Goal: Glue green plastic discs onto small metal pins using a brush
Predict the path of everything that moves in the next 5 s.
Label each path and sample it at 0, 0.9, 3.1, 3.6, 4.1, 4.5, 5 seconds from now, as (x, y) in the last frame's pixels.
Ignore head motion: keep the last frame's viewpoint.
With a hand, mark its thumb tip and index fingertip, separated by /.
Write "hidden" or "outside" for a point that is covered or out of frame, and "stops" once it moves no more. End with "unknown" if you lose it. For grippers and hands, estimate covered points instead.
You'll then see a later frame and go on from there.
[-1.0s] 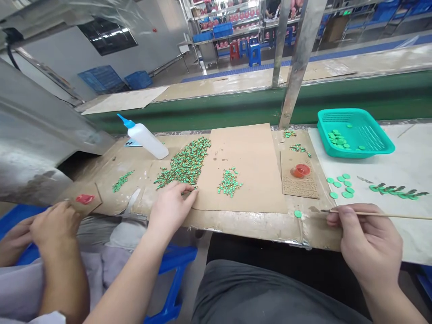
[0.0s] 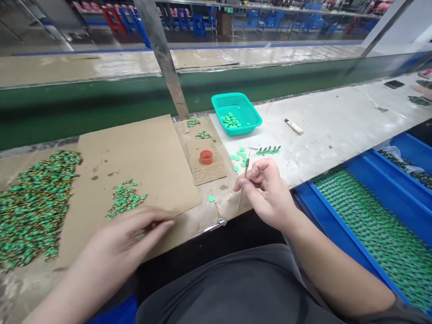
wooden glue brush with metal tip: (244, 183) hidden (237, 170) (233, 168) (221, 164) (247, 170) (239, 173)
small green and gold pin piece: (162, 221) (207, 206) hidden hidden hidden (212, 198) hidden
left hand: (178, 224)/(177, 225) (199, 201)/(201, 202) unknown
right hand: (241, 183)/(247, 179) (221, 189)/(219, 207) (213, 191)/(219, 197) (211, 192)/(215, 197) (209, 193)/(209, 199) (223, 192)/(228, 198) (215, 196)/(215, 200)

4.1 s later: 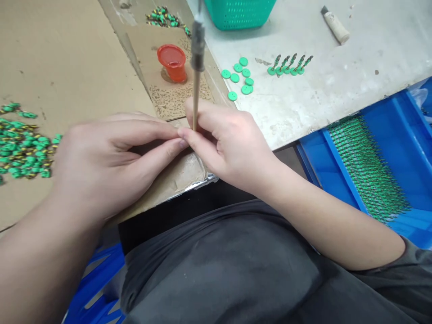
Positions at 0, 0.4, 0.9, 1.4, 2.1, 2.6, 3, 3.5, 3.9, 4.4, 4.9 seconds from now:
wooden glue brush with metal tip: (197, 67) (253, 88) (236, 93) (235, 93) (198, 81) (276, 107) (265, 119) (327, 144) (342, 146) (350, 131) (344, 121)
green plastic disc: (191, 144) (192, 143) (194, 148) (194, 149) (189, 149) (185, 149) (180, 169) (265, 67) (300, 70) (297, 76) (297, 76)
small green and gold pin piece: hidden (186, 141) hidden hidden hidden (172, 138) (160, 147) (272, 47) (304, 60) (305, 67) (305, 67)
left hand: (184, 141)/(188, 139) (186, 136)/(186, 137) (184, 140)/(188, 138) (187, 141)/(189, 141) (184, 140)/(190, 141) (154, 129)/(172, 133) (142, 115)/(158, 137) (272, 46)/(261, 63) (310, 52)/(299, 52) (266, 12)/(244, 20) (245, 61)/(234, 50)
right hand: (178, 130)/(181, 143) (205, 130)/(216, 143) (191, 136)/(192, 145) (187, 137)/(191, 144) (180, 135)/(190, 150) (233, 124)/(235, 137) (231, 129)/(231, 143) (302, 147)/(292, 157) (324, 148)/(314, 156) (338, 142)/(329, 154) (339, 148)/(327, 163)

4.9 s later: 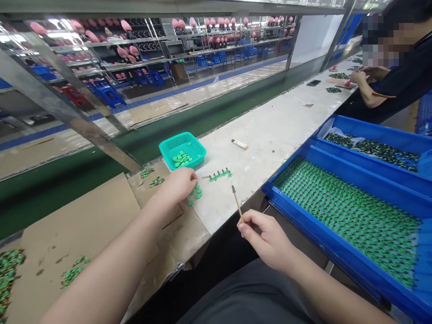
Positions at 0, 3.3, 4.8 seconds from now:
wooden glue brush with metal tip: (239, 207) (163, 188) (177, 235)
right hand: (239, 225)/(241, 233) (149, 203)/(157, 208) (166, 242)/(165, 248)

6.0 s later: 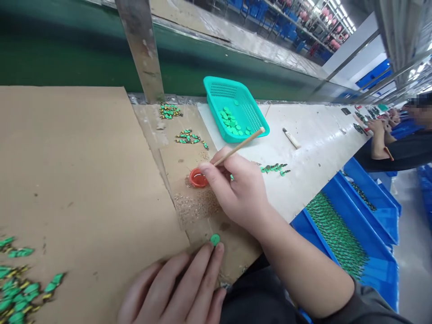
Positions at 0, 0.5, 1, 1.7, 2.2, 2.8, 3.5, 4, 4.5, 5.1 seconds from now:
wooden glue brush with metal tip: (233, 151) (224, 152) (264, 164) (287, 252) (286, 252) (287, 247) (299, 229) (325, 276) (307, 273) (323, 302)
right hand: (199, 163)/(208, 179) (197, 167)/(209, 185) (212, 178)/(221, 196) (228, 252)/(233, 259) (226, 251)/(232, 260) (226, 249)/(234, 256) (254, 237)/(258, 245) (294, 285)/(288, 288) (285, 279)/(274, 273) (272, 301)/(258, 293)

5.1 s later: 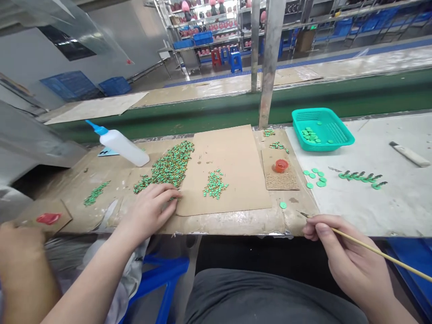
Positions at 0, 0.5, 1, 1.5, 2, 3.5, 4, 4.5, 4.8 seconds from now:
wooden glue brush with metal tip: (368, 248) (347, 240) (353, 226) (324, 209) (337, 182) (316, 173) (310, 168) (299, 162) (339, 173)
small green and gold pin piece: hidden (214, 194) (303, 215) (277, 197) (287, 195) hidden hidden hidden (288, 198)
left hand: (177, 198)/(180, 199) (210, 198)/(214, 195) (297, 223)/(301, 215) (276, 198)/(275, 197) (283, 195)/(288, 197) unknown
right hand: (317, 225)/(308, 224) (309, 214)/(297, 214) (310, 218)/(313, 217) (321, 208)/(312, 187) (330, 190)/(335, 182) (290, 191)/(298, 203) (288, 190)/(298, 203) (285, 188)/(296, 198) (299, 190)/(305, 202)

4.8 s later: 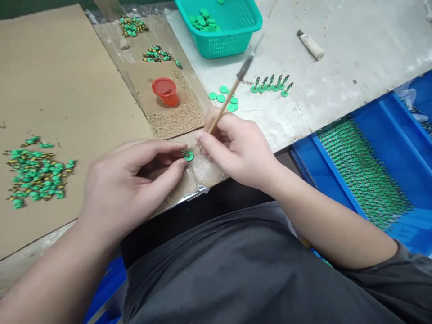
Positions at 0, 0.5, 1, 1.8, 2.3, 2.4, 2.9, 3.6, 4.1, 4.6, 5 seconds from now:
wooden glue brush with metal tip: (235, 86) (217, 108) (220, 104) (259, 115) (258, 121) (254, 123) (250, 128) (244, 120) (230, 107) (207, 99) (238, 104)
green plastic disc: (189, 157) (191, 157) (193, 159) (191, 156) (186, 172) (181, 179) (184, 178) (202, 155) stops
small green and gold pin piece: (185, 153) (187, 156) (187, 158) (184, 154) (170, 161) (160, 166) (167, 165) (198, 152) stops
left hand: (184, 158)/(185, 149) (185, 159)/(185, 157) (181, 158)/(184, 159) (179, 160)/(189, 152) (163, 155)/(168, 161) (157, 155)/(163, 165) (157, 148)/(172, 162) (194, 157)/(200, 152) (193, 155)/(197, 158) (194, 152)/(194, 162) (194, 154)/(198, 157)
right hand: (192, 136)/(206, 150) (184, 149)/(199, 162) (182, 147)/(199, 161) (213, 133)/(224, 145) (216, 135)/(225, 149) (217, 137)/(224, 152) (214, 140)/(221, 156) (210, 138)/(220, 152) (195, 145)/(210, 157) (191, 146)/(196, 155) (201, 140)/(213, 154)

